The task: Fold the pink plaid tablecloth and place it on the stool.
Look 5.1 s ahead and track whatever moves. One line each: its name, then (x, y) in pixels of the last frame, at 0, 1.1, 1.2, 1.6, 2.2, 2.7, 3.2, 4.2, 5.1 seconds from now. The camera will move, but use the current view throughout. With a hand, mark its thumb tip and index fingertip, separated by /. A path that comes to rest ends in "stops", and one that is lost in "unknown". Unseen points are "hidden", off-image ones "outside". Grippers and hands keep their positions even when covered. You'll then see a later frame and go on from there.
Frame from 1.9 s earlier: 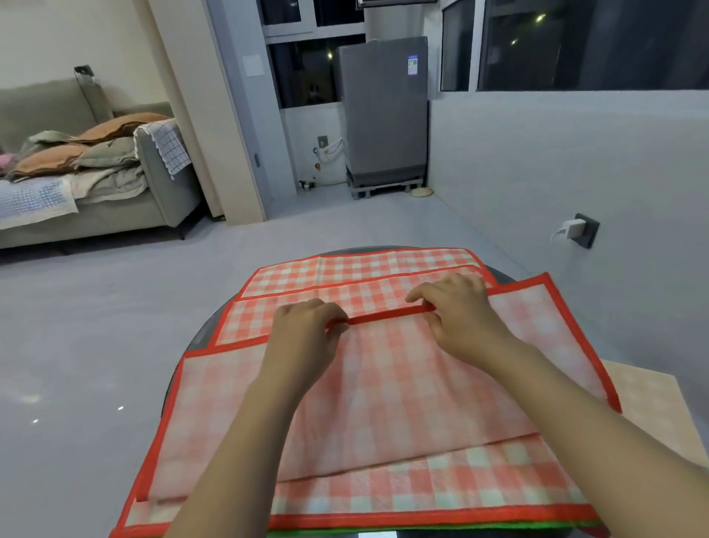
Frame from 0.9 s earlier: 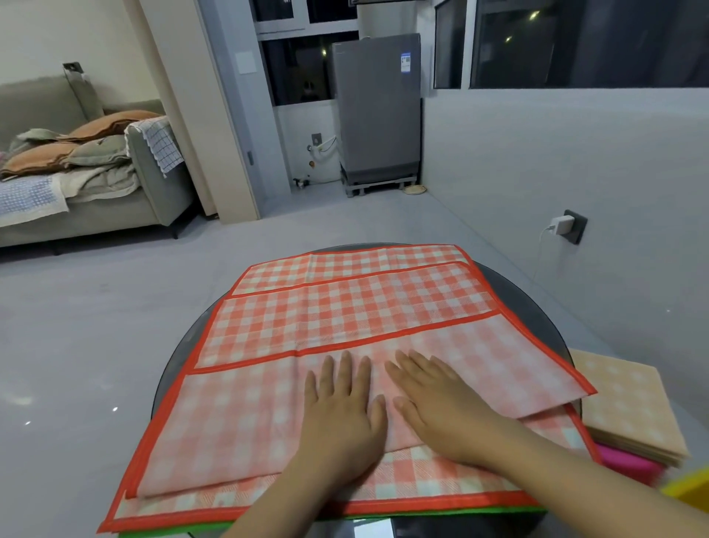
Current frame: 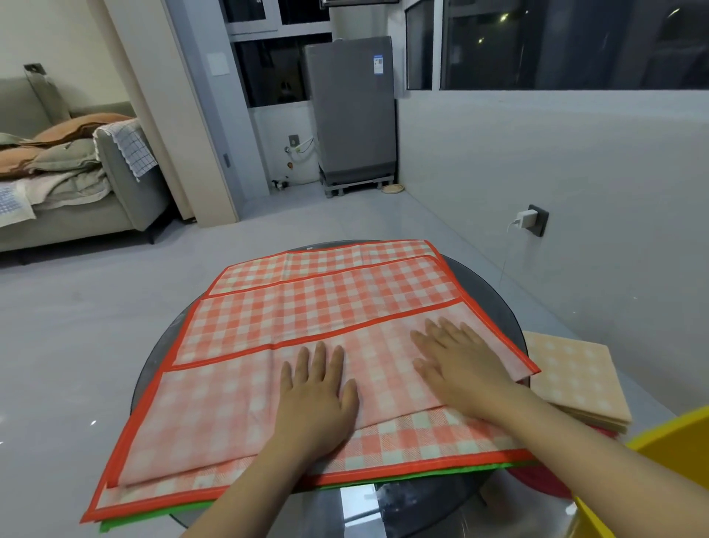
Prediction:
pink plaid tablecloth with red trim: (327, 342) (322, 346) (321, 347) (328, 342) (332, 348) (334, 368) (338, 359) (348, 412) (352, 411)
left hand: (351, 374)/(337, 339) (239, 392)/(233, 359) (240, 393)/(233, 362) (278, 347)/(280, 331) (294, 281)/(291, 275) (296, 286)/(293, 281) (269, 271)/(271, 275) (298, 481)/(300, 479) (346, 381)/(344, 343)
right hand: (414, 352)/(410, 320) (357, 365)/(349, 334) (357, 365)/(349, 336) (361, 332)/(355, 312) (353, 273)/(350, 263) (361, 275)/(365, 273) (377, 268)/(379, 257) (423, 448)/(415, 440) (349, 377)/(343, 341)

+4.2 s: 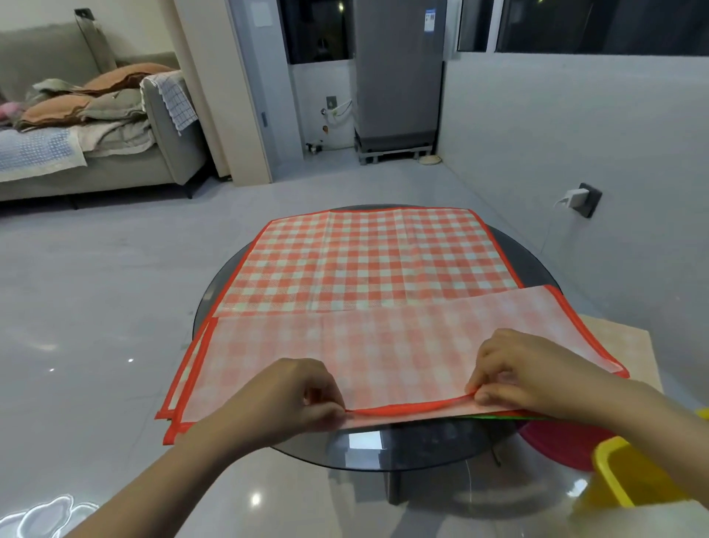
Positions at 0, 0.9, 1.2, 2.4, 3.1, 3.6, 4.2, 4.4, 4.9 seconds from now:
pink plaid tablecloth with red trim: (393, 357) (392, 360) (397, 361) (394, 360) (390, 363) (391, 363) (384, 360) (397, 352) (434, 356)
left hand: (348, 408)/(348, 407) (390, 332)/(389, 297) (391, 332)/(388, 295) (386, 327)/(384, 295) (276, 337)/(265, 308) (270, 334)/(243, 310) (238, 284)/(230, 277) (252, 251)/(258, 256) (373, 241)/(371, 248)
right hand: (464, 394)/(456, 388) (393, 328)/(388, 296) (418, 326)/(420, 291) (383, 322)/(380, 289) (380, 326)/(377, 294) (316, 380)/(315, 323) (317, 402)/(315, 323) (333, 372)/(332, 316) (433, 283)/(417, 291)

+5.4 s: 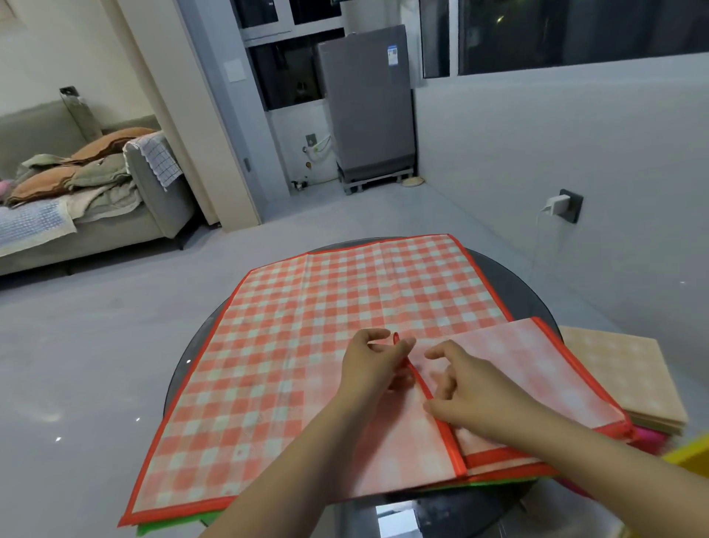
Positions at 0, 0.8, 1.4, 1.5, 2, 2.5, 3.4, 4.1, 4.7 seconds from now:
pink plaid tablecloth with red trim: (449, 405) (450, 405) (356, 378) (348, 380) (330, 382) (346, 384) (351, 376) (346, 371) (354, 418)
left hand: (413, 333)/(391, 334) (401, 345)/(395, 349) (303, 366)/(286, 391) (294, 374)/(278, 401) (320, 405)/(307, 365) (326, 410)/(303, 369) (291, 341)/(280, 336) (272, 349)/(284, 349) (265, 360)/(289, 372)
right hand: (422, 401)/(419, 350) (423, 408)/(412, 390) (376, 359)/(349, 363) (359, 356)/(338, 360) (329, 403)/(323, 365) (375, 382)/(385, 336) (386, 332)/(382, 327) (385, 314)/(385, 320) (398, 322)/(387, 343)

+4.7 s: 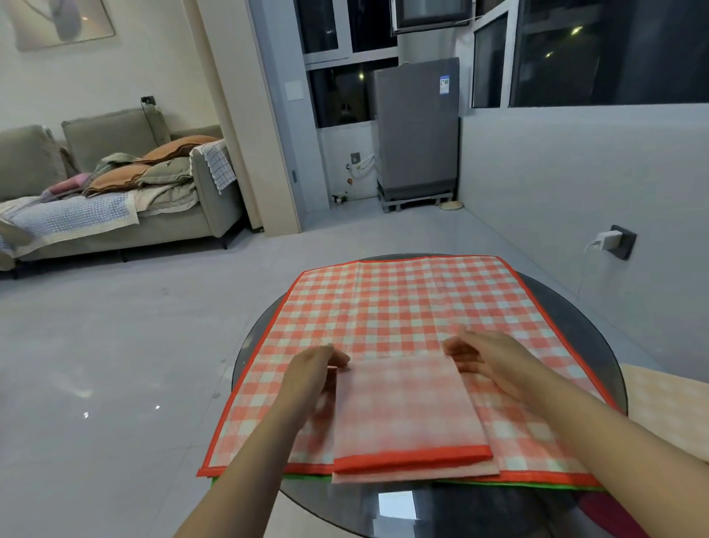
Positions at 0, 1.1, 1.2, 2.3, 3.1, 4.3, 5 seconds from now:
pink plaid tablecloth with red trim: (408, 413) (412, 425) (411, 427) (417, 407) (685, 294) (657, 410) (655, 412)
left hand: (329, 349)/(350, 363) (399, 382)/(392, 347) (394, 383)/(385, 347) (369, 353)/(353, 355) (624, 253)/(618, 266) (617, 414)/(611, 399) (636, 423)/(613, 407)
right hand: (456, 329)/(442, 347) (401, 377)/(397, 344) (404, 376)/(403, 343) (455, 355)/(462, 349) outside outside outside

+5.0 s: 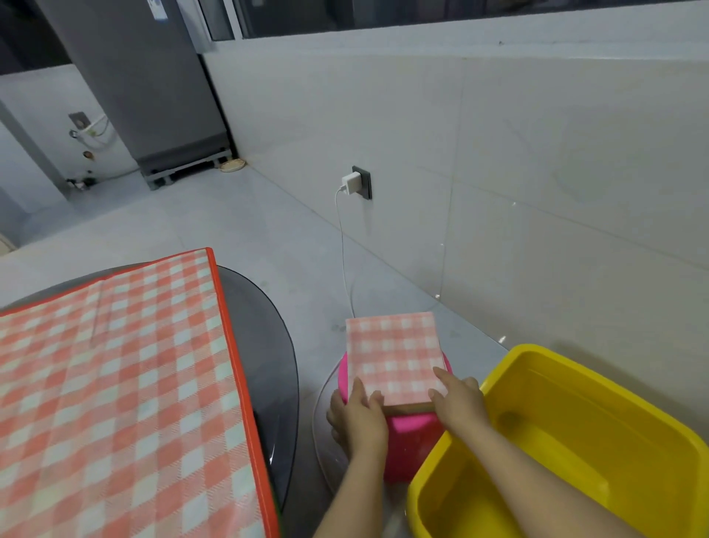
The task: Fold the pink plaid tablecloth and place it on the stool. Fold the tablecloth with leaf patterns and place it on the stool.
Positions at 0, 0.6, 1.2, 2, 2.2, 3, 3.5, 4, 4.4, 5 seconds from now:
pink plaid tablecloth with red trim: (394, 358) (360, 404) stops
pink plaid tablecloth with red trim: (111, 405) (111, 405) (111, 405) (61, 450) (53, 457) (16, 511) (100, 440) (105, 441) (58, 454) (44, 461)
left hand: (372, 391)/(356, 379) (265, 341)/(276, 300) outside outside outside unknown
right hand: (432, 384)/(437, 363) (322, 341)/(306, 305) outside outside outside outside (21, 408)/(26, 415) (65, 410)/(71, 406) outside (123, 469)/(139, 399)

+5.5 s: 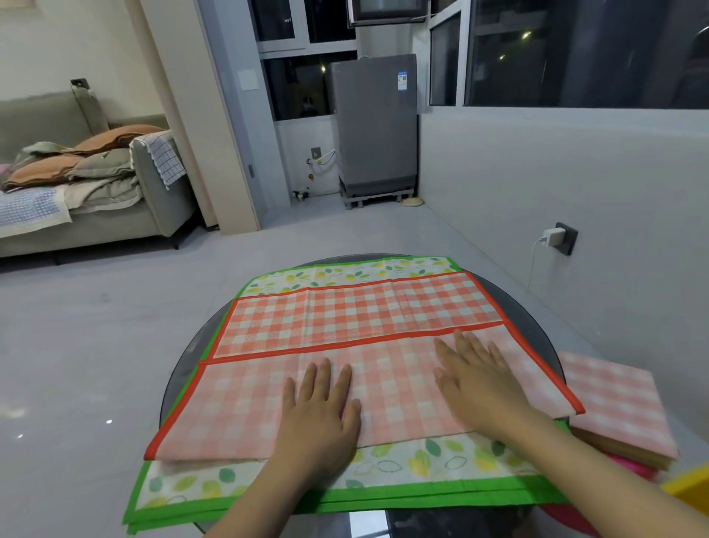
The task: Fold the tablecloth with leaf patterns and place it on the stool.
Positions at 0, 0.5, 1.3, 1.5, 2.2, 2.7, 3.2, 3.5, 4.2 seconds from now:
pink plaid tablecloth with red trim: (360, 349) (361, 351) (359, 353) (359, 353) (362, 360) (369, 337) (365, 395) (369, 393) (374, 392)
left hand: (358, 393)/(348, 354) (335, 395)/(334, 357) (267, 387)/(266, 359) (304, 342)/(304, 326) (328, 282)/(324, 283) (316, 263)/(311, 267) (331, 419)/(328, 420) (337, 439)/(329, 439) (367, 360)/(362, 330)
right hand: (437, 361)/(437, 328) (362, 384)/(357, 351) (361, 373)/(356, 341) (363, 334)/(359, 314) (381, 278)/(384, 280) (386, 260)/(391, 260) (422, 410)/(429, 407) (420, 429)/(432, 422) (375, 354)/(370, 328)

